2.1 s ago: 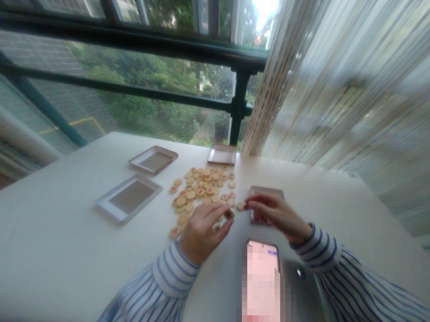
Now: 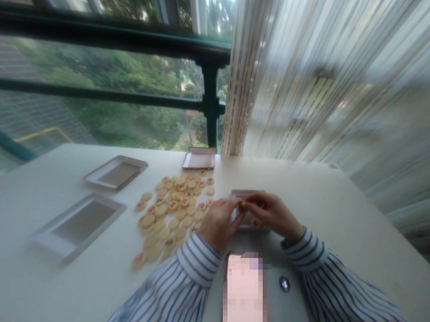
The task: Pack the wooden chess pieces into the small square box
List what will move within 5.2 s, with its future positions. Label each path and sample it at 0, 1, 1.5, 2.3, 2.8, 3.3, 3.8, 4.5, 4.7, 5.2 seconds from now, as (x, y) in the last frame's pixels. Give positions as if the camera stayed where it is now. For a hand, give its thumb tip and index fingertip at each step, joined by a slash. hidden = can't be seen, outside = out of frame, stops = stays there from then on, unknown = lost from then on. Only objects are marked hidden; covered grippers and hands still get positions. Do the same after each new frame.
round wooden chess piece: (241, 206) (241, 208) (242, 210) (247, 211) (245, 218) (244, 220) stops
left hand: (241, 213)/(243, 203) (238, 209)/(238, 206) (238, 210)/(240, 207) (233, 207)/(234, 206) (233, 208)/(234, 207) (231, 212)/(234, 208) stops
right hand: (246, 206)/(242, 204) (245, 215)/(239, 210) (243, 218)/(239, 210) (249, 219)/(245, 213) (248, 223)/(247, 220) (247, 223)/(248, 221) (247, 224)/(248, 222) (249, 219)/(249, 221) stops

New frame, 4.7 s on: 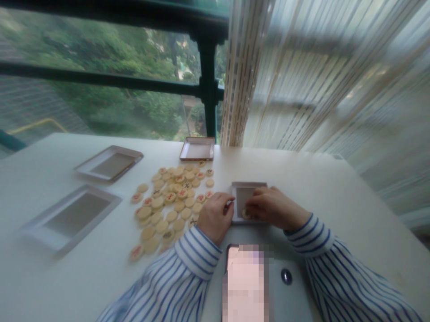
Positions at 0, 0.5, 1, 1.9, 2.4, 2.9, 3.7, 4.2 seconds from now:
right hand: (250, 209)/(251, 212) (249, 211)/(252, 214) (249, 213)/(251, 215) (248, 212)/(251, 215) (264, 197)/(266, 202) (271, 199)/(278, 206) (270, 194)/(278, 202) (266, 190)/(269, 194)

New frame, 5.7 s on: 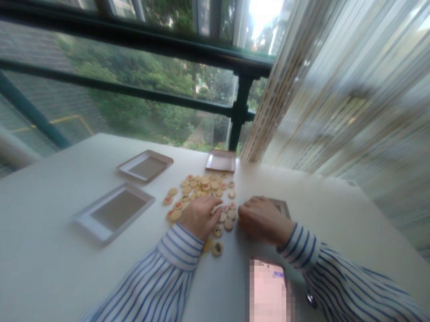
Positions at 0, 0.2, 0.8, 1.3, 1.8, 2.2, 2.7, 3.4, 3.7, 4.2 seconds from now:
round wooden chess piece: hidden hidden hidden (237, 212) (236, 213) (235, 213) (235, 211) (250, 216) (260, 216) (267, 211)
left hand: (221, 208)/(223, 204) (222, 208)/(223, 204) (226, 211)/(228, 205) (234, 219)/(235, 207) (236, 220)/(238, 210) (235, 220)/(239, 211) (235, 219)/(238, 207) (249, 223)/(251, 211) (260, 223)/(262, 211) (266, 219)/(267, 209)
right hand: (242, 220)/(244, 220) (243, 220)/(244, 219) (241, 215)/(241, 215) (239, 212)/(239, 211) (238, 213)/(238, 213) (238, 212)/(237, 214) (251, 204)/(248, 206) (280, 201)/(272, 199) (284, 200)/(277, 198) (279, 209)/(275, 206)

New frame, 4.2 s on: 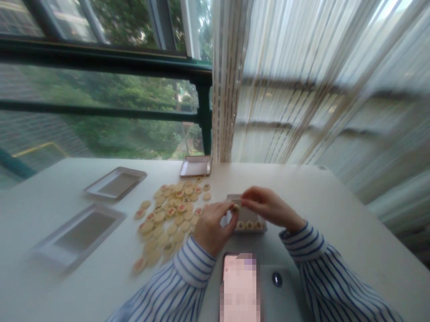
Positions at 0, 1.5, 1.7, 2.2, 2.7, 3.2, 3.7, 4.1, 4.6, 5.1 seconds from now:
round wooden chess piece: (235, 207) (233, 215) (233, 215) (231, 212) (231, 214) (234, 217) (233, 221) (233, 223) stops
left hand: (234, 215)/(235, 206) (228, 215)/(229, 213) (229, 214)/(229, 212) (227, 212)/(227, 210) (227, 212)/(227, 212) (223, 215)/(223, 213) (224, 220)/(227, 216) (225, 222)/(229, 216) stops
right hand: (242, 204)/(241, 202) (237, 213)/(230, 211) (236, 213)/(231, 212) (232, 220)/(226, 210) (233, 220)/(229, 214) (235, 222)/(234, 219) (235, 225)/(235, 222) stops

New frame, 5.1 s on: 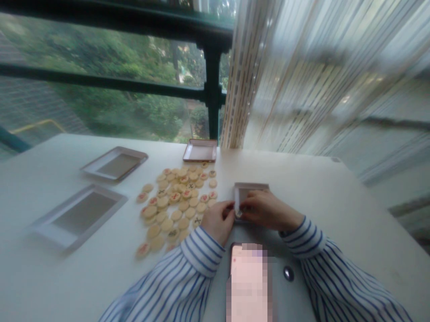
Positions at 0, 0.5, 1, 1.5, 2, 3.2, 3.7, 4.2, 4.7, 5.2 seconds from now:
left hand: (232, 211)/(236, 204) (233, 212)/(236, 204) (233, 212)/(235, 204) (233, 212)/(235, 204) (233, 212)/(236, 205) (233, 212)/(236, 204) (232, 207)/(233, 200) (218, 192)/(214, 186) (196, 186)/(194, 180) (208, 216)/(211, 208)
right hand: (242, 216)/(241, 213) (243, 215)/(241, 214) (244, 208)/(245, 212) (243, 210)/(245, 213) (243, 211)/(243, 214) (243, 212)/(244, 214) (248, 199)/(249, 203) (252, 192)/(252, 195) (250, 197)/(249, 199) (235, 205)/(234, 205)

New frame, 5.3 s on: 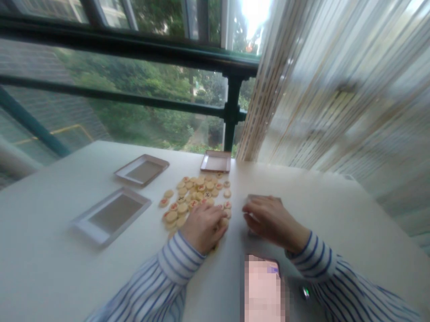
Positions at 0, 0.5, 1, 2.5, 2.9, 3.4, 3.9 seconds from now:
left hand: (223, 225)/(227, 218) (224, 226)/(229, 218) (224, 226)/(229, 219) (219, 206)/(219, 202) (215, 205)/(218, 202) (195, 197)/(197, 192) (186, 217)/(191, 206)
right hand: (248, 217)/(246, 216) (243, 220)/(242, 220) (243, 222)/(242, 221) (223, 219)/(223, 211) (227, 220)/(225, 217) (231, 231)/(231, 230) (229, 236)/(232, 236)

